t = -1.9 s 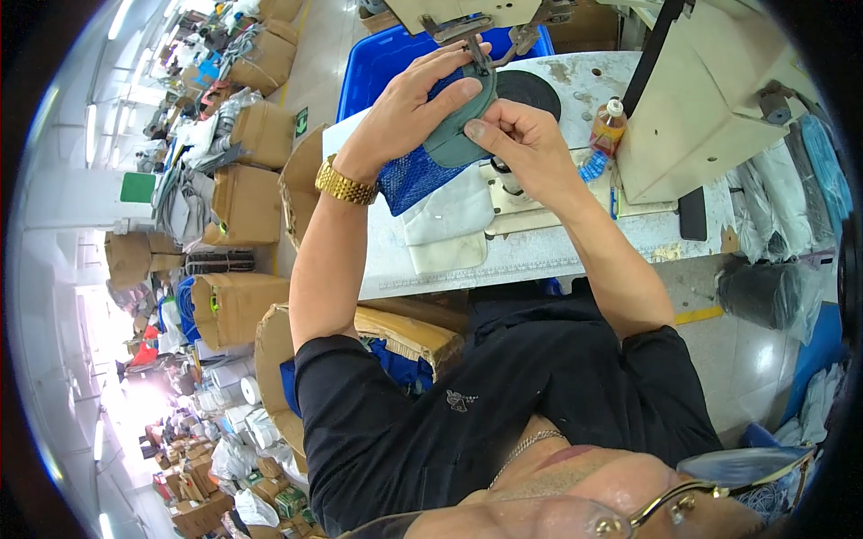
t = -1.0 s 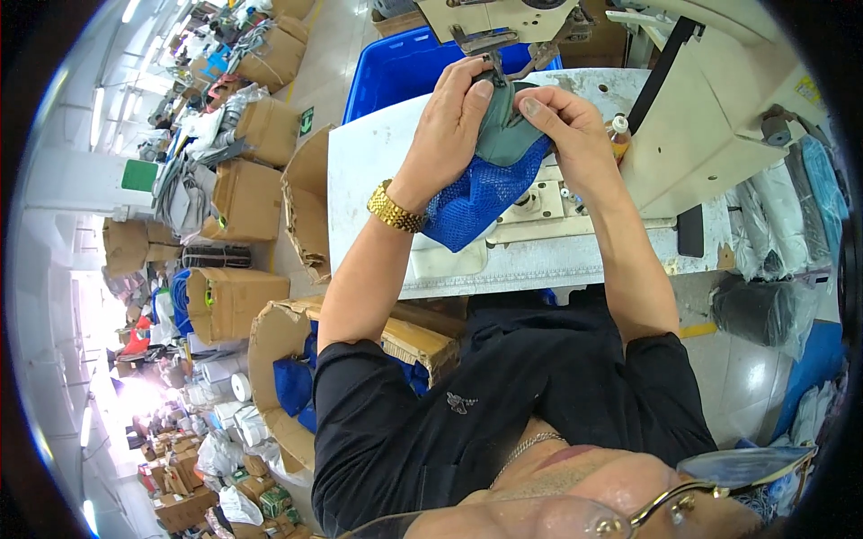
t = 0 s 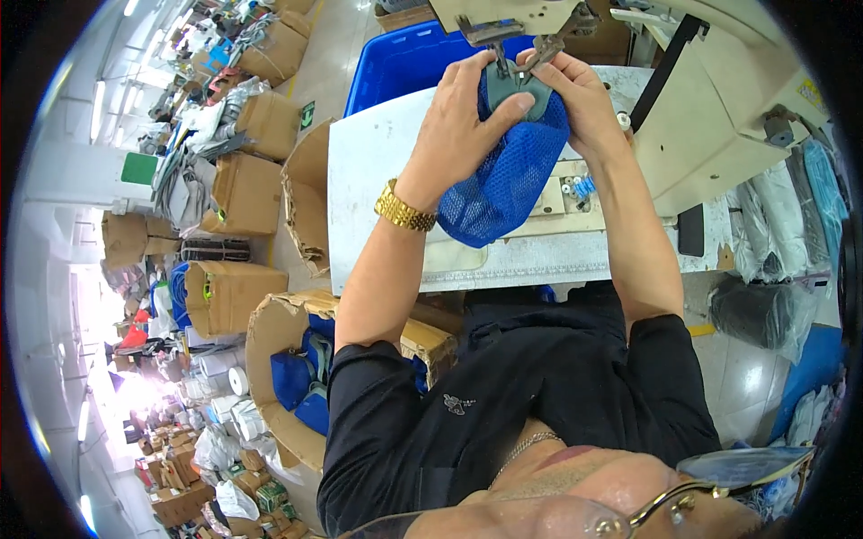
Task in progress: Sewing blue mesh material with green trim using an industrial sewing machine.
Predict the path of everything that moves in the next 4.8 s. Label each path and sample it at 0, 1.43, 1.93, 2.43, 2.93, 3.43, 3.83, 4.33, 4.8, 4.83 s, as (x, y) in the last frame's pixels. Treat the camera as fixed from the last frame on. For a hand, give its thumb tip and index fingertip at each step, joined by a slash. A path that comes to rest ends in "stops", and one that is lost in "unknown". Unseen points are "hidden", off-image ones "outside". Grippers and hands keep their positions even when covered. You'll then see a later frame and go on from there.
blue mesh pouch with green trim: (512, 155) (527, 154) (565, 187) (534, 199) (503, 220) (444, 69) (430, 56) (411, 41) (389, 103) (389, 103)
left hand: (532, 106)/(488, 55) (524, 107)/(494, 57) (532, 162)/(517, 171) (516, 196)/(489, 157) (492, 192)/(473, 132) (460, 66)/(469, 54) (523, 14)/(534, 5) (416, 39)/(400, 27) (570, 102)/(565, 101) (571, 98)/(575, 95)

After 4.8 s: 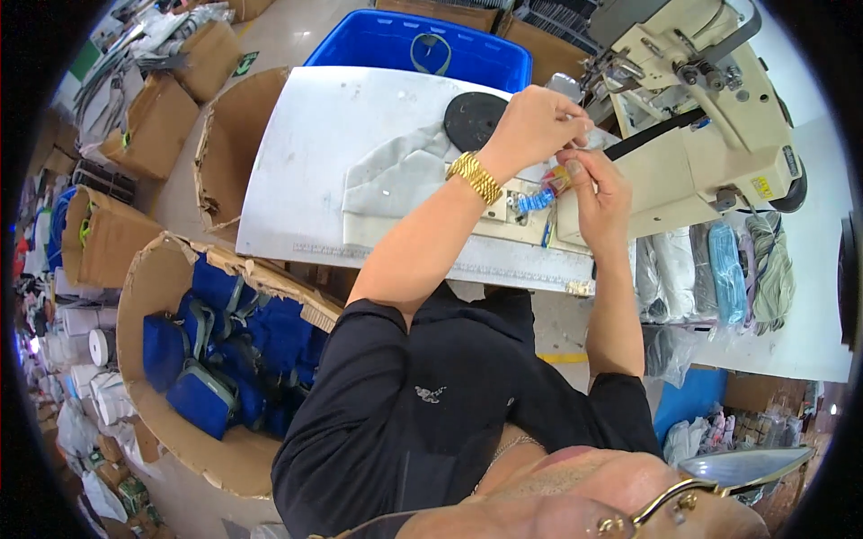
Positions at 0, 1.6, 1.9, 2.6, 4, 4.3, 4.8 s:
blue mesh pouch with green trim: hidden hidden hidden (338, 376) (453, 269) (473, 281) (509, 330)
left hand: (588, 125)/(585, 125) (244, 323)/(244, 324) (306, 366)/(303, 368) (326, 360)/(313, 362) (382, 234)/(412, 229) (411, 249)/(442, 264) (530, 270)/(527, 241)

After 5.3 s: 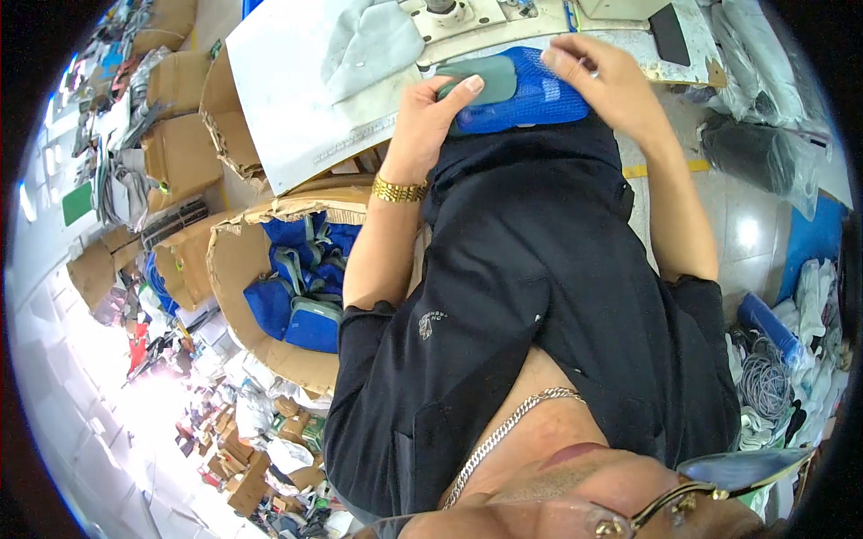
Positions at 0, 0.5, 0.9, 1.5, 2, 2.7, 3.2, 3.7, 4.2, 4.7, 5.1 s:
blue mesh pouch with green trim: (515, 94) (517, 112) (529, 124) (531, 126) (533, 128) (521, 117) (444, 16) outside outside outside outside
left hand: (488, 88)/(491, 96) (500, 106)/(495, 97) (530, 114)/(527, 104) (522, 120)/(522, 108) (522, 115)/(524, 105) (513, 120)/(518, 100) (413, 29)/(399, 4) outside outside outside outside
right hand: (545, 60)/(548, 48) (538, 86)/(540, 79) (529, 88)/(524, 75) (538, 87)/(526, 74) (540, 89)/(528, 77) (524, 56)/(501, 27) outside unknown

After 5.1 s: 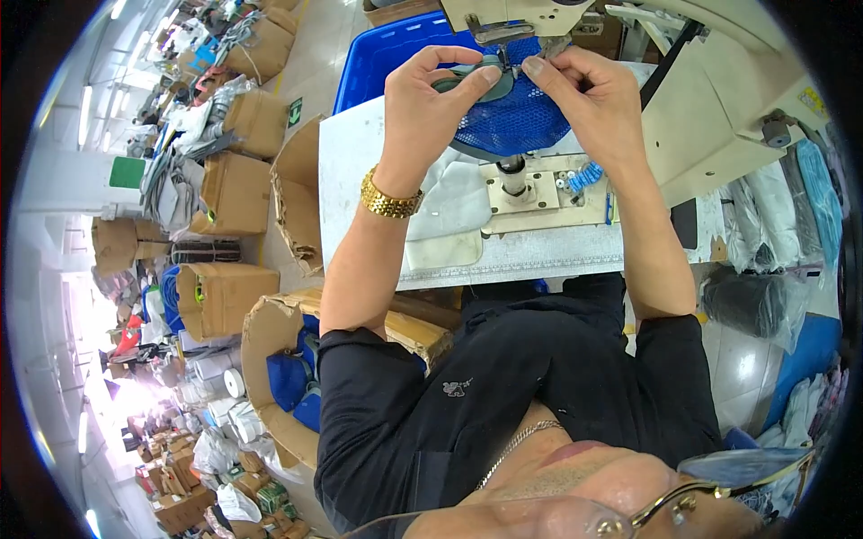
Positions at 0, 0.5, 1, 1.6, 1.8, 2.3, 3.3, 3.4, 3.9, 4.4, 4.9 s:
blue mesh pouch with green trim: (502, 113) (506, 111) (507, 110) (510, 105) (496, 106) (504, 104) (527, 107) (526, 107) (528, 92) (540, 94) (533, 99)
left hand: (495, 74)/(479, 62) (492, 67)/(479, 59) (485, 72)/(479, 71) (473, 85)/(464, 84) (465, 60)/(465, 54) (480, 82)/(480, 65) (474, 104)/(497, 93) (474, 105)/(497, 92) (482, 117)/(496, 101) (485, 123)/(496, 106) (483, 131)/(502, 112)
right hand: (527, 68)/(537, 72) (530, 73)/(539, 78) (534, 80)/(563, 92) (542, 69)/(538, 45) (537, 62)/(532, 37) (549, 57)/(547, 41) (560, 155)/(535, 145) (557, 153)/(532, 144) (555, 118)/(537, 97) (555, 126)/(546, 98) (550, 136)/(535, 110)

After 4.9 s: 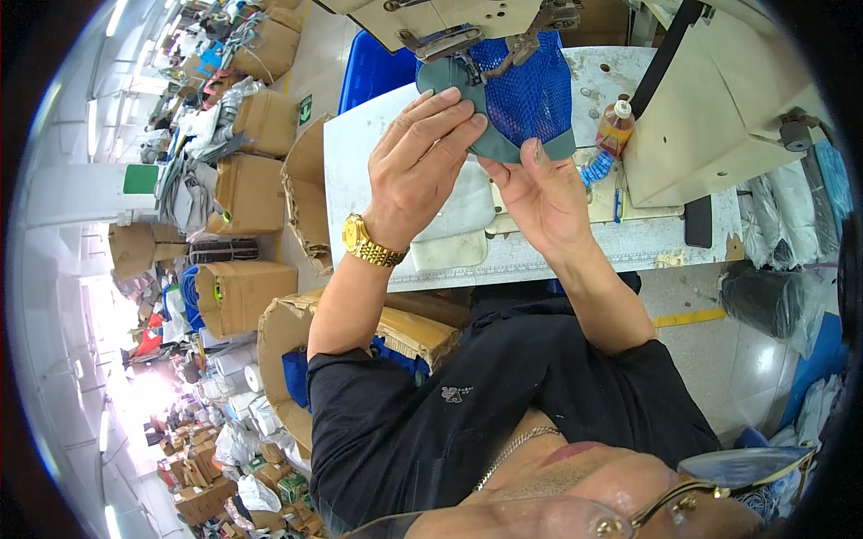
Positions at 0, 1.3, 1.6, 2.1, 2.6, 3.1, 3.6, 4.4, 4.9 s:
blue mesh pouch with green trim: (515, 101) (504, 91) (507, 91) (513, 92) (523, 89) (548, 112) (558, 121) (556, 121) (565, 127)
left hand: (466, 139)/(481, 120) (477, 126)/(485, 110) (476, 122)/(483, 105) (475, 122)/(483, 107) (472, 121)/(482, 103) (467, 111)/(467, 93) (464, 113)/(470, 94) (480, 117)/(479, 101) (471, 115)/(482, 99)
right hand: (535, 142)/(518, 114) (555, 113)/(530, 100) (560, 109)/(533, 98) (562, 117)/(535, 109) (580, 124)/(555, 116) (569, 176)/(536, 153) (545, 205)/(521, 178) (631, 203)/(589, 177) (609, 171)/(604, 152)

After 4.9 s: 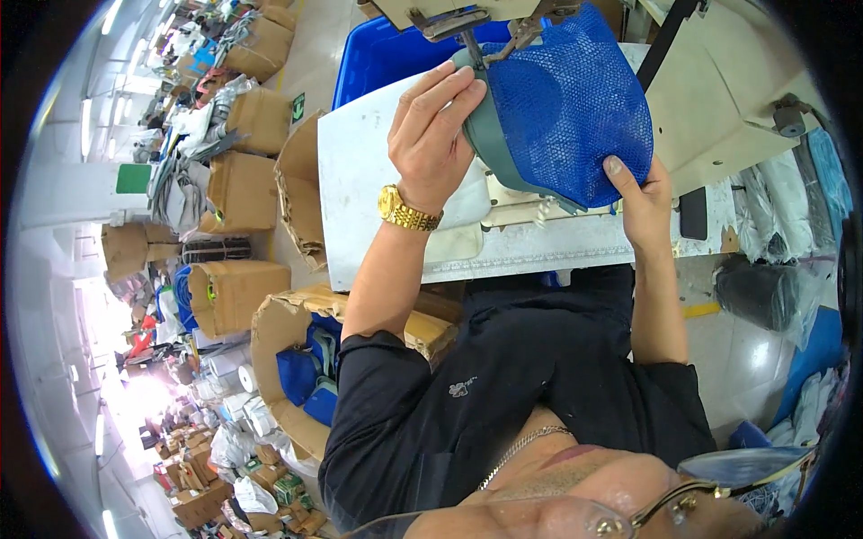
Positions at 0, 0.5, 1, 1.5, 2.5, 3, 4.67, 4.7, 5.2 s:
blue mesh pouch with green trim: (564, 115) (562, 109) (559, 105) (559, 100) (548, 130) (536, 137) (474, 157) stops
left hand: (471, 102)/(482, 85) (468, 101)/(484, 83) (463, 95)/(480, 79) (471, 99)/(482, 81) (468, 97)/(474, 78) (489, 115)/(463, 82) (463, 90)/(455, 53) (464, 89)/(455, 52) (470, 81)/(448, 55)
right hand: (608, 159)/(602, 141) (608, 151)/(604, 132) (600, 140)/(598, 120) (590, 125)/(591, 112) (543, 110)/(534, 79) (517, 146)/(520, 82) (482, 111)/(503, 64) (473, 113)/(499, 63) (461, 111)/(486, 57)

